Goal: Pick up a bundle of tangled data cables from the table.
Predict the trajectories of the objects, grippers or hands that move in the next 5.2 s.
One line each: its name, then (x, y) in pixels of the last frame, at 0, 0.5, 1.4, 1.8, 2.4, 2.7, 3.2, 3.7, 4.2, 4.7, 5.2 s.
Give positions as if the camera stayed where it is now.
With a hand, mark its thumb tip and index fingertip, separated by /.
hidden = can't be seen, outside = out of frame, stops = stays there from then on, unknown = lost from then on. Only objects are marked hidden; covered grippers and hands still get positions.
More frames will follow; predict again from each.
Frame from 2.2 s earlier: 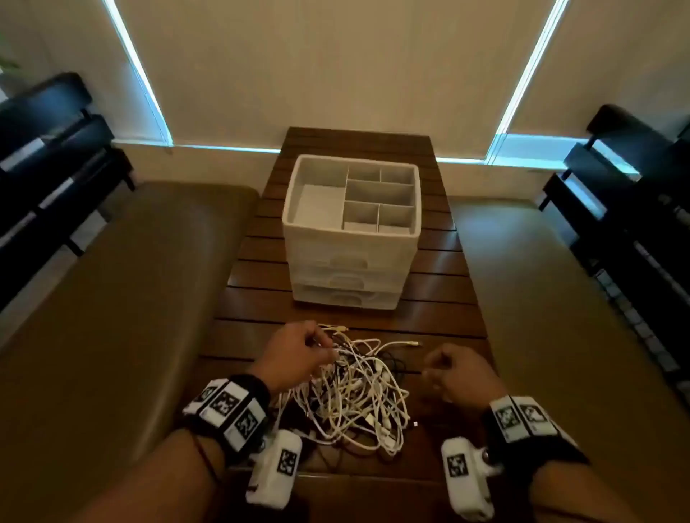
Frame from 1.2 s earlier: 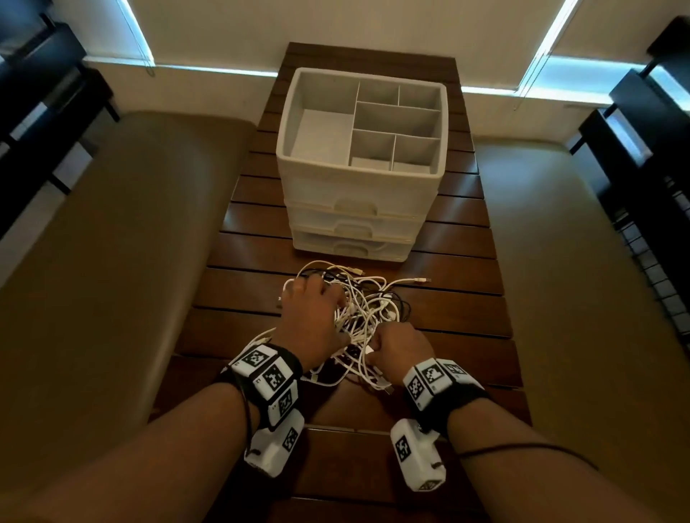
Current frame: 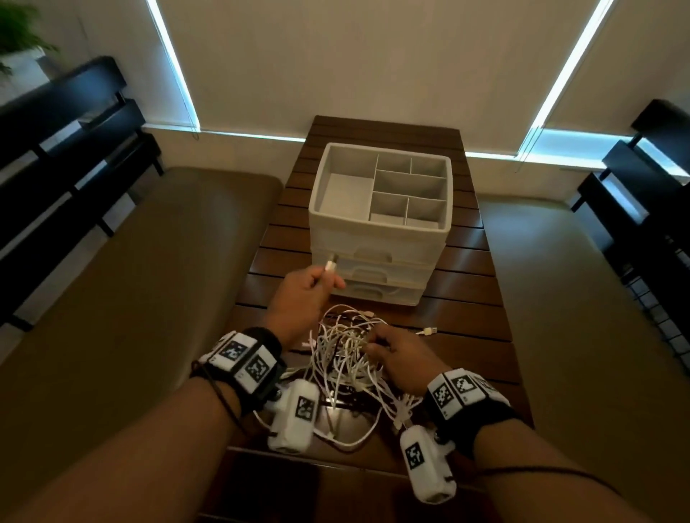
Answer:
bundle of tangled white data cables: (347, 361) (346, 356) (356, 342) (349, 347) (360, 358) (367, 362) (363, 367) (363, 376) (368, 372) (371, 375) (367, 363)
left hand: (330, 272)/(339, 288) (354, 293)/(345, 315) (322, 264)/(327, 282) (343, 267)/(351, 286) (383, 302)/(374, 301) (389, 305)/(377, 310) (384, 311)/(382, 319) (384, 321)/(377, 306) (383, 295)/(376, 298) (348, 299)/(338, 310) (332, 304)/(327, 308)
right hand: (364, 348)/(365, 355) (361, 327)/(362, 323) (402, 337)/(403, 339) (372, 310)/(373, 316) (374, 319)/(379, 325) (386, 323)/(387, 328) (379, 337)/(378, 327) (373, 335)/(379, 328) (381, 342)/(377, 334) (390, 345)/(376, 335) (378, 317)/(386, 320)

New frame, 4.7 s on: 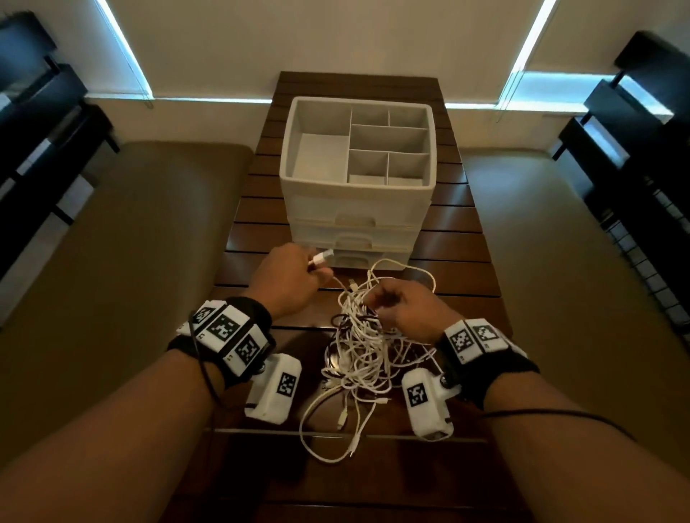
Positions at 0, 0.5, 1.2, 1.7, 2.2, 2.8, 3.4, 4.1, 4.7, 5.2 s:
bundle of tangled white data cables: (361, 347) (356, 335) (358, 340) (367, 327) (359, 340) (357, 330) (357, 348) (356, 337) stops
left hand: (331, 271)/(321, 283) (315, 277)/(310, 282) (352, 274)/(339, 281) (302, 243)/(305, 249) (358, 294)/(352, 296) (319, 242)/(322, 249) (356, 278)/(352, 290) (364, 263)/(353, 272) (370, 283)/(357, 280) (334, 263)/(329, 274)
right hand: (379, 314)/(364, 305) (364, 286)/(373, 289) (370, 298)/(371, 292) (375, 288)/(372, 286) (368, 290)/(371, 295) (374, 284)/(372, 289) (358, 292)/(360, 292) (363, 281)/(367, 282) (368, 283)/(364, 274) (374, 275)/(369, 274)

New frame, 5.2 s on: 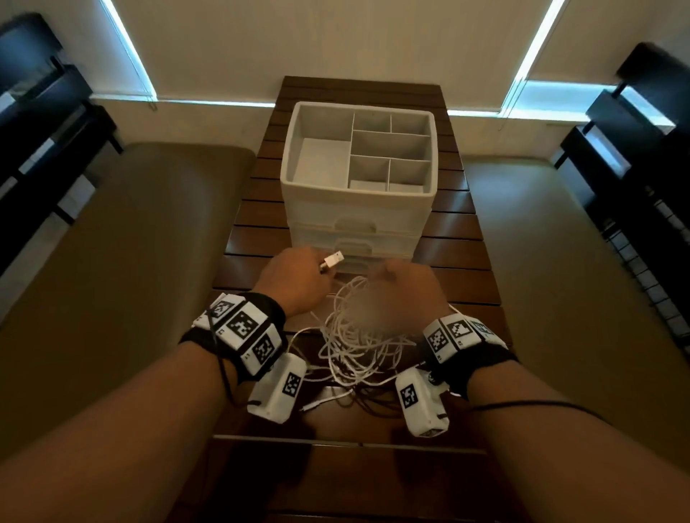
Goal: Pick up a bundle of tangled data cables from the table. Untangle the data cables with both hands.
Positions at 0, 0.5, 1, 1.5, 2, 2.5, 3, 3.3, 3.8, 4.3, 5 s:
bundle of tangled white data cables: (356, 340) (354, 328) (363, 335) (352, 333) (357, 334) (352, 330) (338, 329) (341, 332) (352, 318) (360, 325) (348, 330)
left hand: (333, 268)/(328, 280) (325, 249)/(325, 254) (347, 244)/(344, 255) (334, 229)/(334, 241) (294, 297)/(264, 302) (294, 264)/(277, 292) (320, 271)/(321, 295) (335, 264)/(325, 287) (337, 234)/(349, 251) (359, 226)/(368, 241) (340, 178)/(349, 196)
right hand: (373, 282)/(369, 280) (372, 293)/(372, 294) (372, 297)/(374, 302) (368, 284)/(370, 289) (406, 280)/(405, 280) (384, 274)/(381, 275) (363, 285)/(370, 284) (356, 287)/(364, 292) (361, 247)/(372, 250) (372, 227)/(377, 234) (354, 246)/(345, 260)

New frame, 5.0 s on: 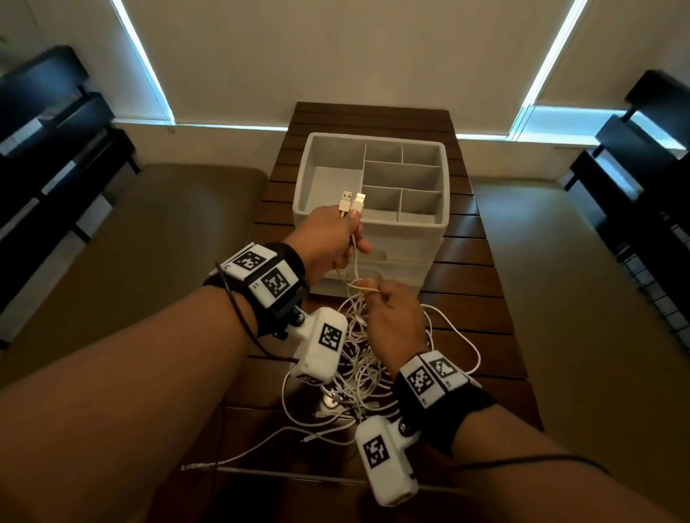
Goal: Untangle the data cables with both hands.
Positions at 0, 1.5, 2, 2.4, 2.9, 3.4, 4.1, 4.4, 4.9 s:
bundle of tangled white data cables: (359, 364) (357, 363) (366, 349) (366, 348) (360, 359) (362, 360) (371, 346) (358, 355) (366, 359)
left hand: (353, 211)/(361, 229) (348, 277)/(323, 289) (350, 230)/(333, 251) (351, 224)/(332, 246) (346, 256)/(330, 280) (321, 238)/(312, 244) (325, 175)/(330, 207) (324, 209)/(318, 241) (343, 261)/(328, 279)
right hand: (365, 278)/(356, 291) (355, 311)/(356, 313) (337, 369)/(320, 346) (299, 333)/(295, 351) (362, 308)/(367, 288) (359, 283)/(357, 291) (312, 337)/(310, 355) (343, 335)/(341, 340) (366, 306)/(369, 309)

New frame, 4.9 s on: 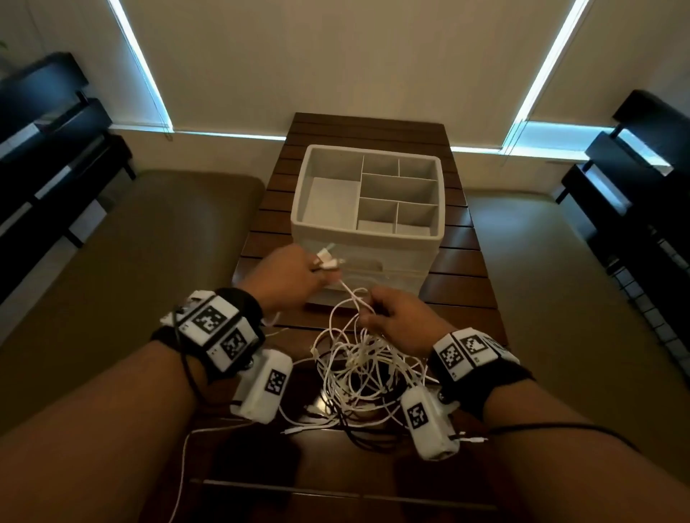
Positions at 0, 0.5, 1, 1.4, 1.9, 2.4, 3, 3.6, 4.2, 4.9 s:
bundle of tangled white data cables: (362, 371) (366, 366) (362, 366) (353, 374) (363, 363) (357, 365) (347, 370) (359, 365) (358, 387) (370, 383)
left hand: (340, 272)/(325, 290) (354, 271)/(335, 289) (269, 190)/(271, 222) (297, 296)/(277, 325) (316, 320)/(321, 339) (332, 316)/(335, 339) (329, 316)/(330, 340) (355, 313)/(349, 315) (354, 291)/(359, 317) (262, 235)/(247, 249)
right hand: (362, 318)/(365, 320) (362, 288)/(364, 297) (337, 364)/(341, 378) (345, 341)/(340, 342) (394, 338)/(384, 331) (365, 328)/(369, 326) (356, 338)/(365, 323) (359, 305)/(362, 305) (356, 337)/(358, 326) (388, 330)/(393, 338)

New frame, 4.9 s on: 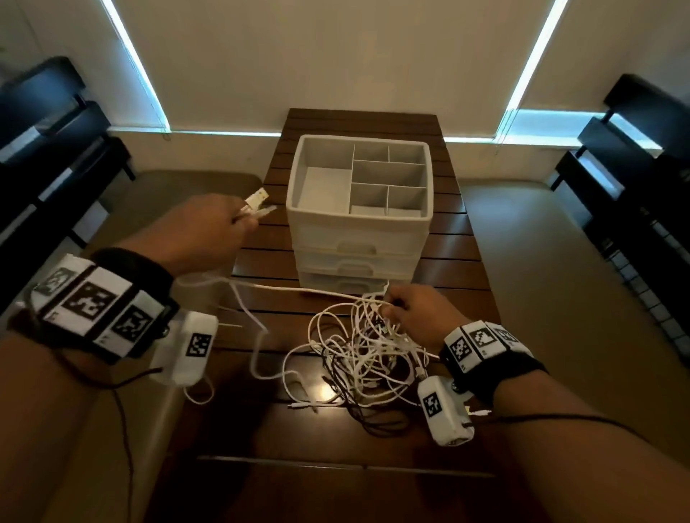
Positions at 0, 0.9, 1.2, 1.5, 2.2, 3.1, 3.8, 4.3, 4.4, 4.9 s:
bundle of tangled white data cables: (364, 354) (365, 340) (365, 344) (359, 344) (347, 345) (356, 353) stops
left hand: (258, 216)/(244, 230) (287, 256)/(266, 277) (314, 313)/(288, 329) (326, 279)/(325, 301) (315, 277)/(309, 300) (357, 252)/(362, 282) (302, 243)/(295, 263) (340, 275)/(328, 291) (298, 250)/(289, 261) (327, 253)/(310, 277)
right hand: (381, 306)/(387, 313) (339, 375)/(337, 377) (395, 275)/(392, 277) (382, 294)/(393, 312) (363, 301)/(374, 305) (350, 297)/(351, 295) (371, 308)/(374, 320) (349, 295)/(350, 301) (368, 302)/(377, 311) (361, 305)/(367, 313)

